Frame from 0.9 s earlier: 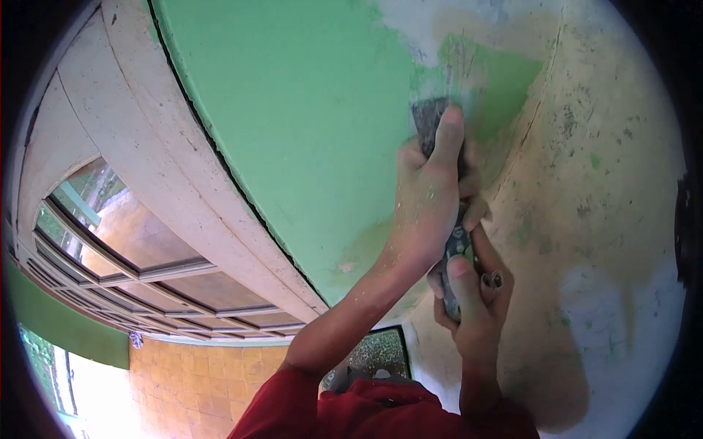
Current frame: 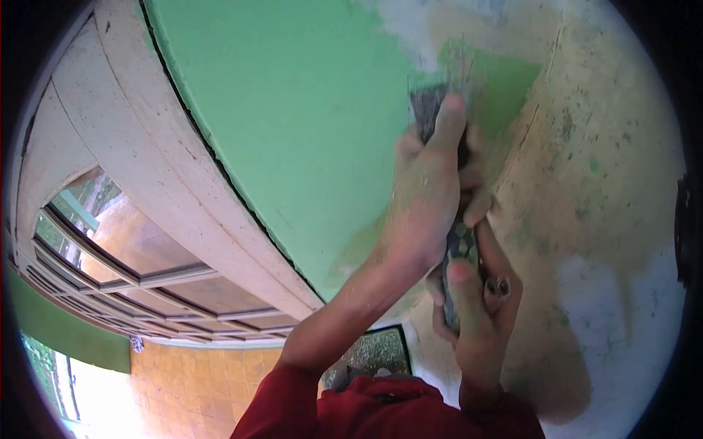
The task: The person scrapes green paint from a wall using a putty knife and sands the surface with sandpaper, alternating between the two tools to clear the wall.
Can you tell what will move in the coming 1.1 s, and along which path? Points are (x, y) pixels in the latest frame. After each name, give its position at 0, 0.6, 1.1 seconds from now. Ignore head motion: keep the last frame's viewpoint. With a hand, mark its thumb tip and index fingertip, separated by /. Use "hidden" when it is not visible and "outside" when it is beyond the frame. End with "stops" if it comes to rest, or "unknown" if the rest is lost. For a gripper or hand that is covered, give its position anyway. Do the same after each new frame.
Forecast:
putty knife with black and green handle: (456, 209) (471, 201) (478, 184)
left hand: (458, 88)/(468, 123) (465, 94)/(476, 119) (475, 82)/(482, 119)
right hand: (463, 254)/(468, 201) (473, 251)/(467, 193) (476, 236)/(470, 178)

